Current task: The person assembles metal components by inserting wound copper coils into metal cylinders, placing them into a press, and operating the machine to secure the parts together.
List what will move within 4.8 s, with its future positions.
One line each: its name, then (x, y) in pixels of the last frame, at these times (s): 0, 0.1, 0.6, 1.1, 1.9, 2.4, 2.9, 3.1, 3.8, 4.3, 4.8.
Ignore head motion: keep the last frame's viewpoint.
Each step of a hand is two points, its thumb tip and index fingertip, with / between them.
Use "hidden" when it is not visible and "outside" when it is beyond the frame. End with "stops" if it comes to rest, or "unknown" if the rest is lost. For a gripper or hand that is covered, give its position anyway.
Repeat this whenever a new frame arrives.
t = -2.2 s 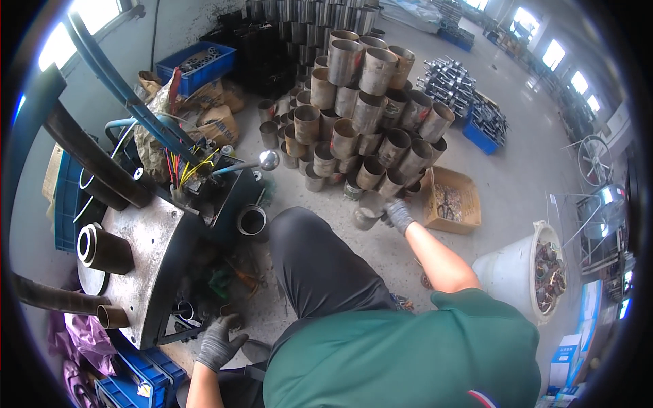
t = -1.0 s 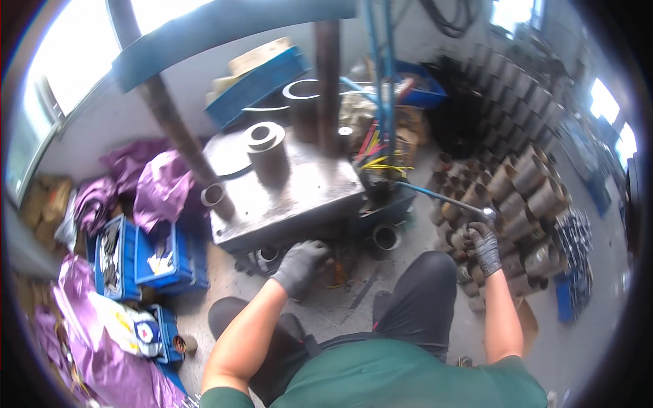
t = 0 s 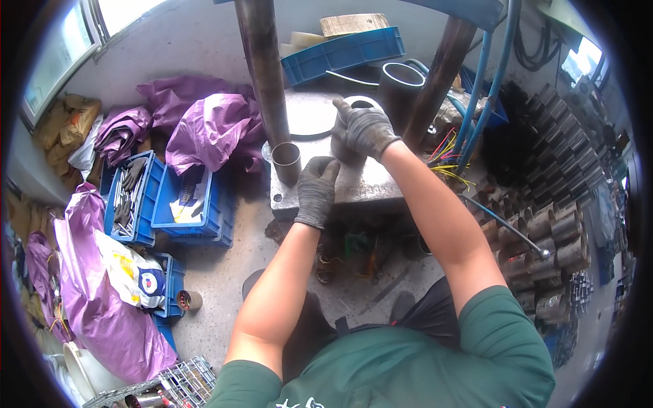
wide thick-walled steel sleeve: (352, 138) (357, 139) (387, 170) (397, 177) (390, 180) (361, 168) (363, 170) (362, 162) (351, 155) (334, 133) (339, 138)
narrow thick-walled steel sleeve: (361, 106) (377, 119) hidden hidden hidden (396, 182) (433, 183) (438, 177) (422, 159) (417, 160) (416, 160)
wound copper coil with yellow leads: hidden hidden (358, 167) (371, 170) (326, 182) (347, 182) (347, 182) (347, 182) (347, 182) (347, 182) (336, 189)
left hand: (336, 162)/(334, 161) (340, 164)/(339, 163) (350, 177)/(337, 163) (372, 187)/(360, 156) (319, 188)/(318, 165) (374, 203)/(383, 183) (403, 185)/(404, 159) (397, 183)/(400, 165) (349, 149)/(321, 130) (353, 165)/(335, 138) (310, 186)/(306, 175)
right hand: (339, 129)/(340, 99) (357, 146)/(354, 107) (401, 191)/(412, 154) (419, 188)/(419, 146) (422, 161)/(418, 148) (401, 162)/(398, 153) (454, 172)/(451, 172) (453, 170)/(463, 161) (435, 166)/(439, 144) (438, 173)/(438, 157) (438, 179)/(435, 165)

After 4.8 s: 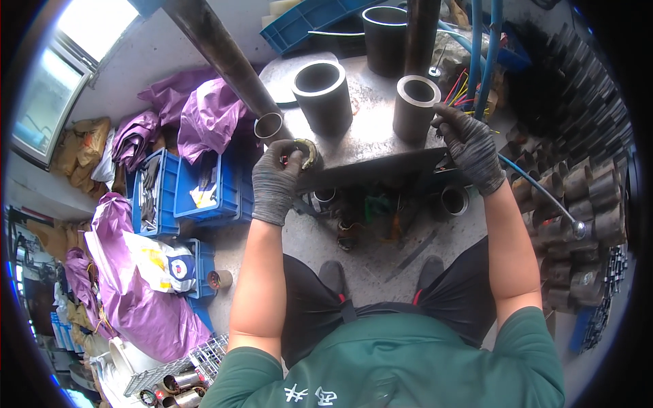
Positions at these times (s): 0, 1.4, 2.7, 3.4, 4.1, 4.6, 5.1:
wound copper coil with yellow leads: (303, 157) (377, 212) (454, 381) hidden hidden hidden hidden
left hand: (298, 155)/(293, 144) (359, 198)/(368, 186) (359, 221)/(361, 212) (332, 206)/(334, 203) (335, 214)/(340, 209) (252, 212)/(247, 200) (172, 394)/(169, 392)
right hand: (441, 128)/(435, 112) (381, 183)/(384, 209) (456, 378)/(457, 381) (486, 377)/(488, 381) (483, 364)/(485, 362) (484, 257)/(477, 246) (432, 194)/(424, 191)

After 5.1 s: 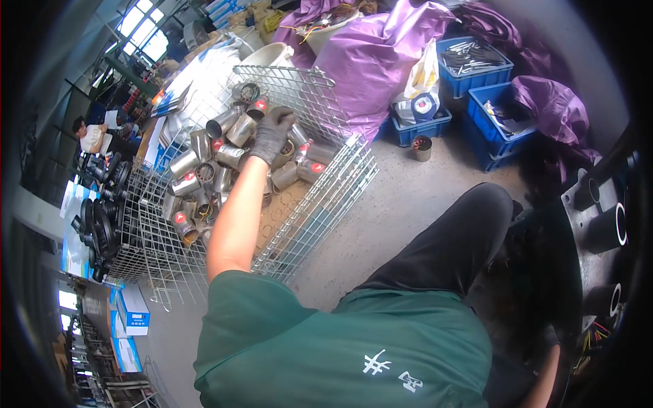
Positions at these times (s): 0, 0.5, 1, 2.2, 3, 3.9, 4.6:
labelled steel motor housing: hidden (265, 177) (262, 167) (278, 196) (456, 97) (563, 306) hidden
left hand: (293, 119)/(293, 115) (272, 215)/(266, 211) (278, 186)/(272, 171) (274, 202)/(273, 200) (426, 78)/(432, 82) (557, 312)/(558, 304) (557, 321)/(564, 315)
right hand: (540, 333)/(539, 326) (538, 328)/(537, 323) (540, 337)/(539, 332) (540, 336)/(539, 331) (535, 326)/(541, 310) (546, 316)/(575, 305) unknown

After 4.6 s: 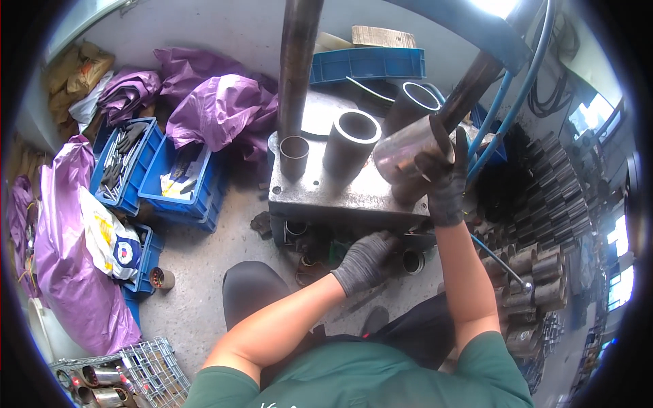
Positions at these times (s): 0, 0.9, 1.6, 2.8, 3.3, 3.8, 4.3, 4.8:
narrow thick-walled steel sleeve: (408, 190) (408, 190) (408, 190) (407, 199) (415, 74) (381, 55) (382, 72) (380, 73)
labelled steel motor housing: (411, 150) (364, 105) (367, 106) (363, 111) stops
left hand: (394, 260)/(394, 247) (387, 288)/(379, 279) (379, 291)/(376, 280) (381, 290)/(377, 282) (380, 292)/(378, 280) (378, 286)/(379, 273) (379, 288)/(380, 274) (322, 162)/(285, 140)
right hand: (418, 163)/(457, 129) (367, 106)/(381, 86) (356, 94)/(392, 68) (414, 195)/(424, 180) (394, 75)/(408, 50) (379, 37)/(382, 31) (391, 99)/(396, 80) (502, 266)/(504, 256)

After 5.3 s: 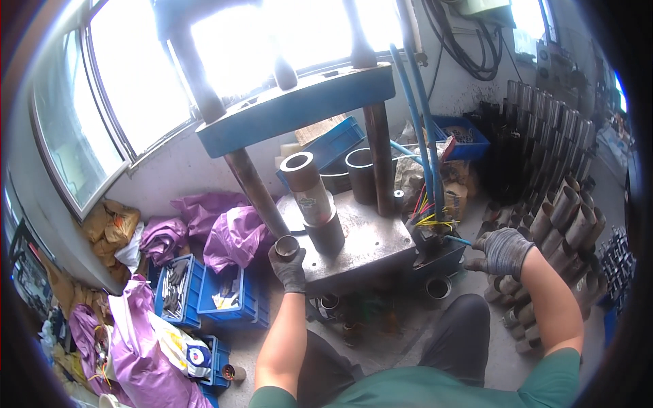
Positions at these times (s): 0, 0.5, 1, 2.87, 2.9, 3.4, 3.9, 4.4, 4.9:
small thin steel tube: (287, 250) (285, 158) (286, 144) (297, 164) (296, 164) (300, 169) (305, 169) (315, 166) (297, 249)
left hand: (303, 248)/(281, 242) (310, 158)/(302, 149) (305, 156)/(282, 154) (318, 172)/(292, 166) (317, 172)/(291, 166) (316, 173)/(292, 173) (319, 172)/(297, 173) (314, 171)/(292, 154) (300, 242)/(283, 230)
right hand: (468, 265)/(480, 247) (475, 259)/(482, 248) (480, 289)/(487, 284) unknown

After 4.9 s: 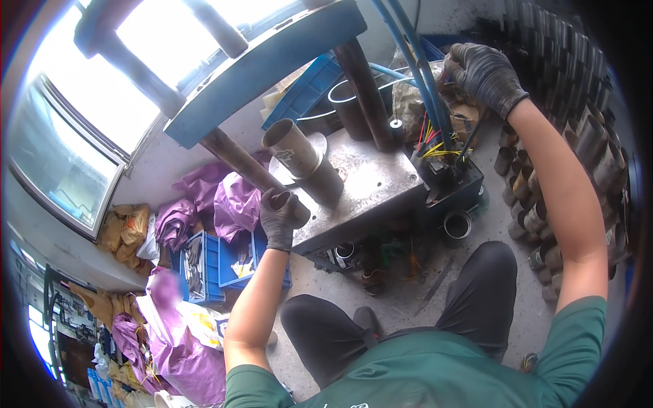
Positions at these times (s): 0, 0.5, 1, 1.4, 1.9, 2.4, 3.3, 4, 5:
labelled steel motor housing: (292, 149) (292, 149) (294, 148) (299, 140) (333, 208) (328, 217) (320, 228) (354, 231) (381, 240)
left hand: (296, 197)/(276, 188) (302, 205)/(280, 197) (303, 163)/(270, 152) (300, 140)/(268, 131) (291, 221)/(318, 201) unknown
right hand: (450, 61)/(461, 61) (507, 157)/(507, 149) (373, 259)/(376, 251) (372, 273)/(372, 264) (378, 265)/(376, 257) (391, 253)/(377, 245) (392, 228)/(388, 224) (390, 227)/(383, 218) (392, 248)/(387, 229)

